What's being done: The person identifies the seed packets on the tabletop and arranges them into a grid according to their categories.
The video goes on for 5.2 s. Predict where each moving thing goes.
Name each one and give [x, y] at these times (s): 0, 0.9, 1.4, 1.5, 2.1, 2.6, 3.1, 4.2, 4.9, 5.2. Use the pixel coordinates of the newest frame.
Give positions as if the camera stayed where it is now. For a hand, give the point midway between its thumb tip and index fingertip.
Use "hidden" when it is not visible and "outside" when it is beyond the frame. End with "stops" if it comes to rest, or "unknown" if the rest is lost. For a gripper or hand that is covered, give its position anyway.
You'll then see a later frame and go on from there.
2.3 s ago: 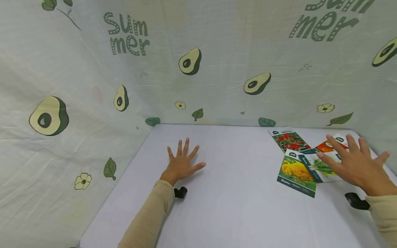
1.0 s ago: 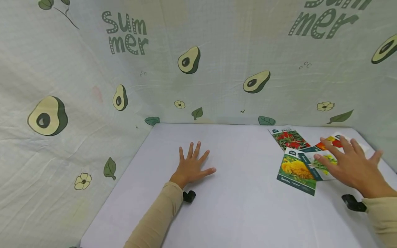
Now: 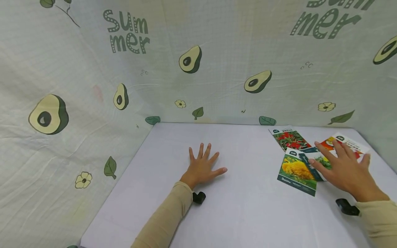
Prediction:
left hand: [224, 162] [231, 168] [239, 172] [241, 173] [246, 174] [258, 173] [269, 178] [289, 180] [301, 182] [301, 182]
right hand: [319, 153] [325, 157] [329, 160] [331, 160] [336, 164] [331, 161] [328, 162] [328, 166] unknown

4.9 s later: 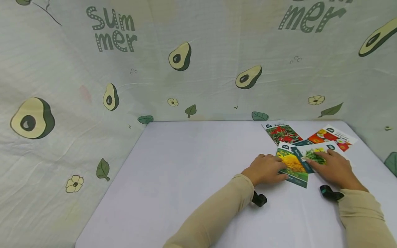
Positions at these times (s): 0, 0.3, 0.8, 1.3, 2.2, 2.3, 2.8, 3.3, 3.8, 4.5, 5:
left hand: [293, 175] [293, 175] [300, 178] [303, 177] [303, 176] [304, 176] [302, 178] [300, 178] stops

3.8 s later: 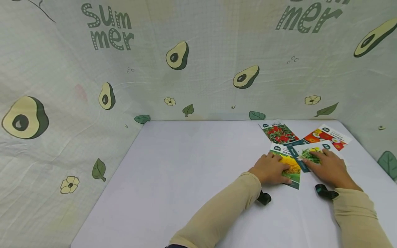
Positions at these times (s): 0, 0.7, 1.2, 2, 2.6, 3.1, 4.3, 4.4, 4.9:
yellow sunflower seed packet: [285, 165] [283, 166] [281, 166] [279, 167] [276, 167] [273, 168] [267, 170] stops
left hand: [296, 178] [295, 178] [294, 178] [291, 180] [288, 180] [285, 180] [277, 182] stops

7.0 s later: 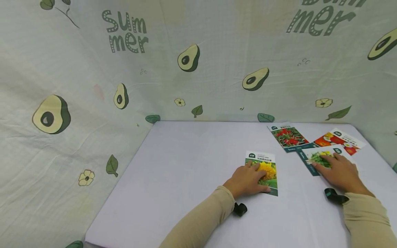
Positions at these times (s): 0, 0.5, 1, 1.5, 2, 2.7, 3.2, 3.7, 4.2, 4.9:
yellow sunflower seed packet: [261, 172] [257, 173] [253, 174] [250, 175] [245, 177] [238, 177] [237, 178] [234, 179] [230, 181] [226, 181]
left hand: [273, 184] [268, 185] [264, 186] [261, 187] [255, 188] [249, 190] [247, 191] [244, 190] [240, 190] [235, 191]

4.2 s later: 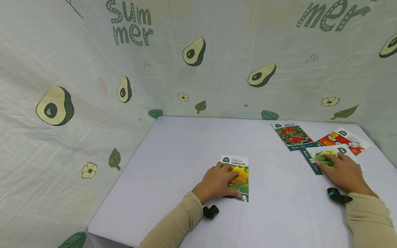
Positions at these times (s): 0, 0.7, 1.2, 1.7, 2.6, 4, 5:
yellow sunflower seed packet: [233, 178] [229, 178] [226, 179] [224, 179] [222, 179] [220, 181] [218, 182]
left hand: [243, 187] [238, 188] [235, 189] [232, 188] [231, 187] [228, 189] [228, 189]

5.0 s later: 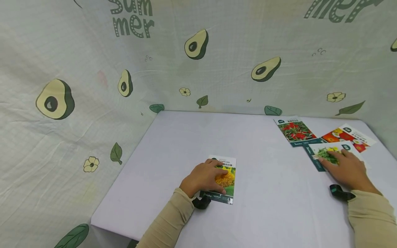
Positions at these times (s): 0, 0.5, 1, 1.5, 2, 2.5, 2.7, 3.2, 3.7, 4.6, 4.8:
leafy greens seed packet with small yellow blossoms: [332, 156] [332, 156] [332, 156] [332, 156] [330, 156] [329, 157] [328, 157] [323, 157] [318, 158] [310, 160] [308, 160]

